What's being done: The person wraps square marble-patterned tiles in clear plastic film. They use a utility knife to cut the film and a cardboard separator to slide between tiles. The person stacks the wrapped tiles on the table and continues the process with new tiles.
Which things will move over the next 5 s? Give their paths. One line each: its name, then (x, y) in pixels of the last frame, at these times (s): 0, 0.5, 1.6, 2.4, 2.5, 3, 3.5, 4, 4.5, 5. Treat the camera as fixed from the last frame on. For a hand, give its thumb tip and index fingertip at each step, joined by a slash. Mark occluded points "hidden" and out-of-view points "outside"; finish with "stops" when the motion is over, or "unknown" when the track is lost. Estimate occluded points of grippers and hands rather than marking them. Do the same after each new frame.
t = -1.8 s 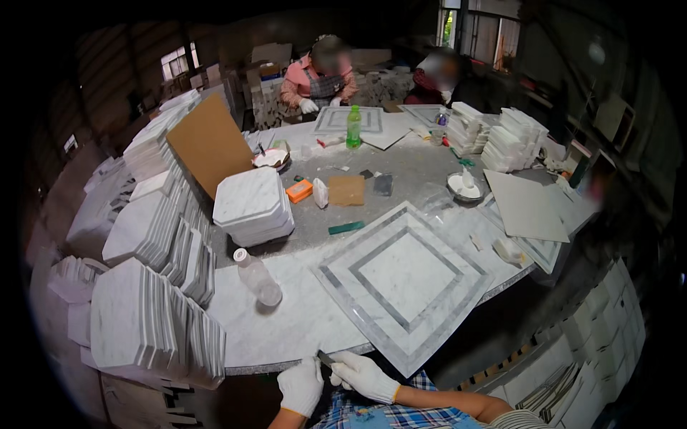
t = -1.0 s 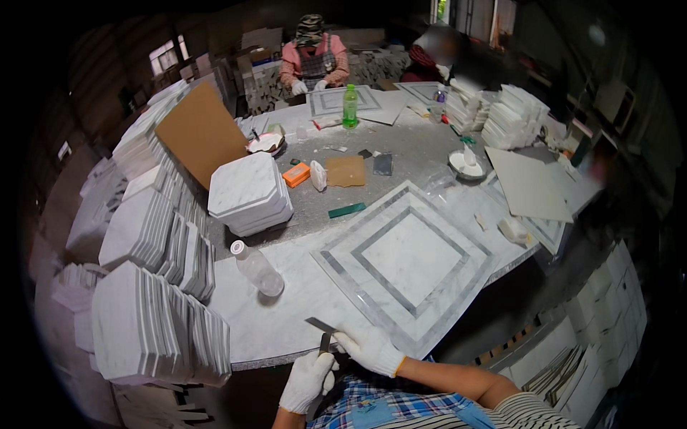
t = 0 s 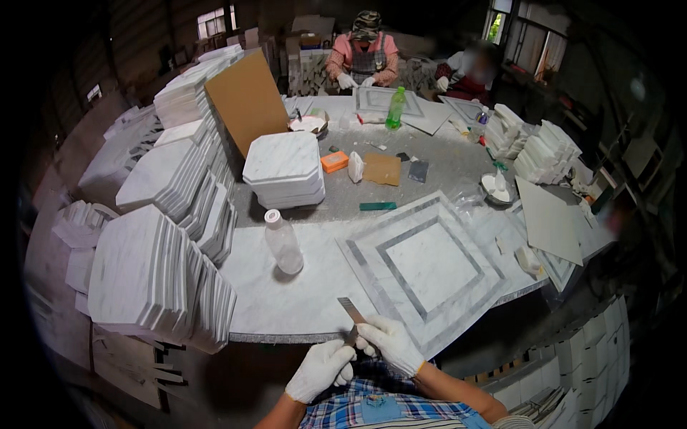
metal utility knife blade: (351, 311) (347, 316) (340, 315) (342, 312) (347, 310) (338, 322) (341, 320) (348, 313) (362, 308) (341, 326)
metal utility knife blade: (352, 336) (354, 333) (346, 330) (344, 329) (347, 330) (348, 336) (332, 319) (349, 332) (348, 319) (354, 317)
left hand: (349, 349)/(353, 362) (348, 347)/(350, 363) (340, 347)/(343, 361) (340, 345)/(342, 360) (340, 347)/(342, 363) (348, 346)/(341, 348) (331, 333)/(330, 344) (345, 347)/(345, 360) (343, 334)/(346, 348) (347, 337)/(350, 346)
right hand: (361, 327)/(352, 328) (361, 332)/(356, 333) (356, 334)/(354, 328) (359, 327)/(356, 325) (361, 324)/(359, 321) (353, 337)/(345, 339) (356, 335)/(349, 337) (360, 327)/(355, 326) (373, 324)/(365, 323) (358, 337)/(355, 337)

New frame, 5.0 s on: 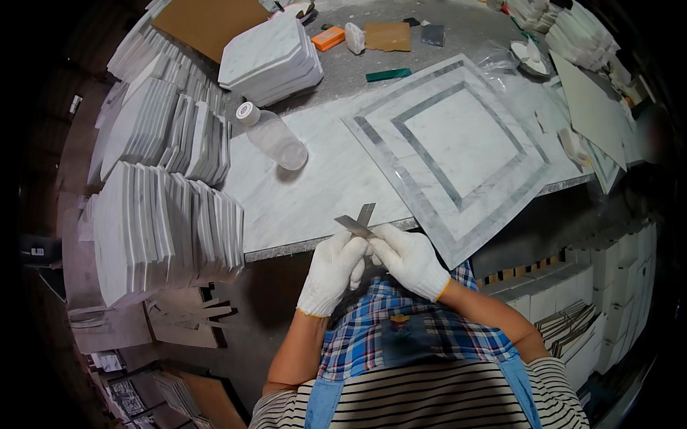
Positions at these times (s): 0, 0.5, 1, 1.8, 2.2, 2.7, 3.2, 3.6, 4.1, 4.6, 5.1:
metal utility knife blade: (354, 227) (363, 213) (360, 219) (393, 181) (431, 176) (534, 101) (514, 94) (483, 98) (470, 93) stops
metal utility knife blade: (365, 217) (375, 227) (345, 221) (375, 204) (425, 188) (536, 107) (534, 111) stops
left hand: (362, 242)/(367, 252) (369, 242)/(360, 246) (347, 233)/(352, 245) (381, 223)/(385, 227) (429, 211)/(433, 217) (385, 173)/(380, 162) (369, 130)/(352, 112) (372, 132)/(353, 111) (370, 131)/(355, 116) stops
right hand: (376, 240)/(374, 239) (383, 232)/(371, 234) (378, 234)/(373, 246) (408, 201)/(406, 203) (429, 198)/(421, 202) (534, 116)/(534, 120) (522, 103)/(523, 103) (492, 105)/(492, 102) (476, 96)/(475, 99) (472, 93)/(471, 96) (468, 95)/(471, 100)

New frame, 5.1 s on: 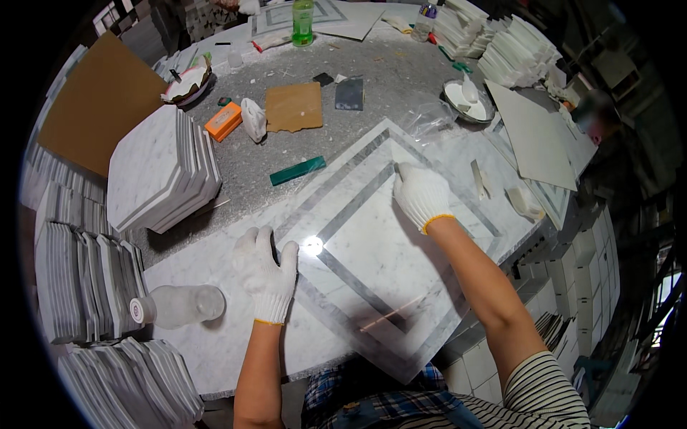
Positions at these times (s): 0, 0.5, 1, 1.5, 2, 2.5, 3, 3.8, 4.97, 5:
metal utility knife blade: (397, 168) (398, 173) (402, 148) (397, 141) (396, 146) (396, 152) (396, 157) (449, 200) (465, 293) (465, 294)
left hand: (291, 247)/(269, 230) (292, 247)/(268, 230) (291, 247)/(268, 231) (291, 248)/(268, 231) (292, 248)/(269, 231) (292, 247)/(268, 229) (293, 248)/(270, 229) (279, 240)/(265, 230) (351, 338)/(340, 317) (362, 349)/(354, 329)
right hand: (400, 173)/(404, 176) (400, 178)/(404, 179) (406, 152)/(407, 152) (400, 142)/(402, 144) (397, 149)/(400, 150) (398, 158)/(401, 159) (396, 162)/(402, 164) (450, 213)/(452, 204) (467, 308)/(470, 300) (468, 308)/(471, 300)

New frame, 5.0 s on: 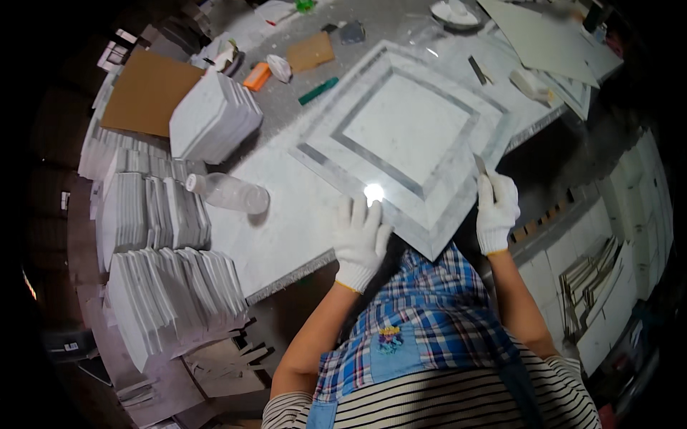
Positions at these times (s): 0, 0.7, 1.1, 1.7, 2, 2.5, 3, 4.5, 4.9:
metal utility knife blade: (480, 165) (460, 224) (490, 196) (510, 155) (501, 147) (487, 157) (405, 233) (500, 135) (471, 99)
square marble tile with grey inlay borders: (405, 127) (405, 128) (406, 131) (394, 135) (391, 134) (391, 134) (392, 136) (394, 135) (398, 135)
left hand: (387, 227)/(376, 204) (416, 241)/(426, 246) (419, 246)/(423, 250) (373, 257)/(374, 255) (367, 252)/(367, 260) (367, 251)/(364, 260) (371, 239)/(348, 252) (311, 141)/(280, 134) (342, 103)/(319, 108)
right hand: (486, 180)/(488, 172) (468, 233)/(463, 231) (490, 213)/(485, 207) (503, 165)/(496, 161) (499, 152)/(491, 147) (482, 167)/(473, 162) (410, 241)/(404, 245) (504, 146)/(502, 154) (480, 109)/(484, 113)

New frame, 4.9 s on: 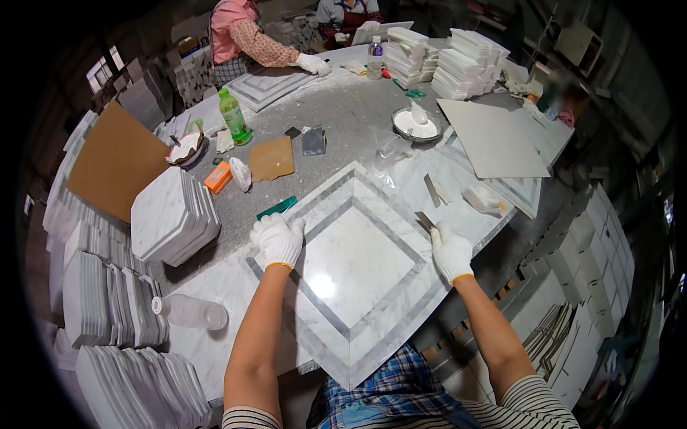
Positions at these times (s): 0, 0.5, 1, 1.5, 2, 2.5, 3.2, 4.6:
metal utility knife blade: (425, 222) (369, 178) (362, 183) (440, 207) (459, 218) stops
square marble tile with grey inlay borders: (353, 261) (350, 260) (350, 260) (350, 260) (350, 260) (350, 260) (341, 175) (262, 139)
clear plastic film: (388, 156) (388, 156) (388, 156) (388, 156) (388, 156) (388, 156) hidden (344, 187)
left hand: (300, 222)/(277, 224) (331, 200)/(311, 199) (332, 227)/(313, 207) (404, 369)/(397, 334) (370, 350)/(376, 324) (371, 354)/(379, 324) (280, 287)/(314, 230) (170, 114)/(170, 109)
right hand: (433, 231)/(437, 233) (377, 185)/(384, 187) (373, 188)/(377, 189) (445, 220)/(445, 220) (464, 234)/(469, 221) (459, 277)/(459, 269) (430, 130)/(414, 145) (334, 202)/(315, 190)

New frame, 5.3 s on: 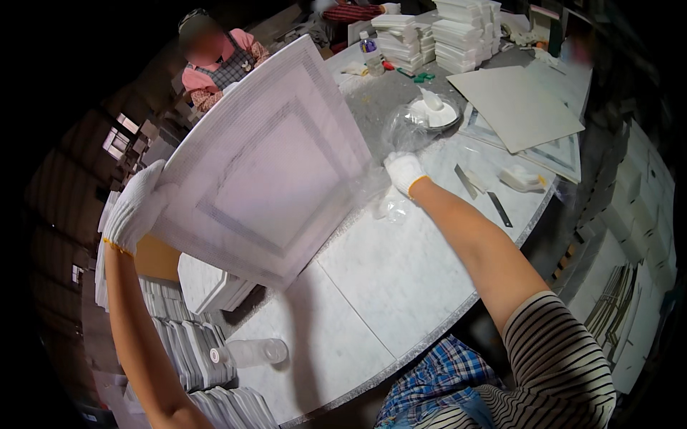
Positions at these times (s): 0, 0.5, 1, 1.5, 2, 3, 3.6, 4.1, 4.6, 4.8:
square marble tile with grey inlay borders: (274, 172) (269, 178) (269, 176) (269, 176) (262, 172) (286, 173) (289, 182) (289, 179) (293, 171) (286, 174)
clear plastic film: (395, 166) (375, 158) (378, 152) (385, 158) (385, 147) (393, 173) stops
white and brown cardboard sheet: (515, 107) (515, 107) (515, 107) (515, 107) (515, 107) (524, 103) (542, 60) (517, 175) (412, 194) (348, 195)
left hand: (167, 188)/(169, 176) (162, 196)/(161, 184) (166, 192)/(165, 178) (163, 191)/(164, 180) (147, 195)/(150, 175) (166, 172)/(171, 177) (177, 166)/(178, 168) (179, 171)/(184, 167) (183, 176)/(185, 156) (182, 186)/(183, 163)
right hand: (394, 169)/(392, 164) (365, 147)/(359, 133) (375, 191)/(369, 183) (390, 173)/(387, 172) (375, 156)/(370, 154) (521, 142)/(522, 143) (626, 64)/(612, 46) (629, 84)/(621, 60) (543, 55)/(524, 34) (459, 80)/(445, 63)

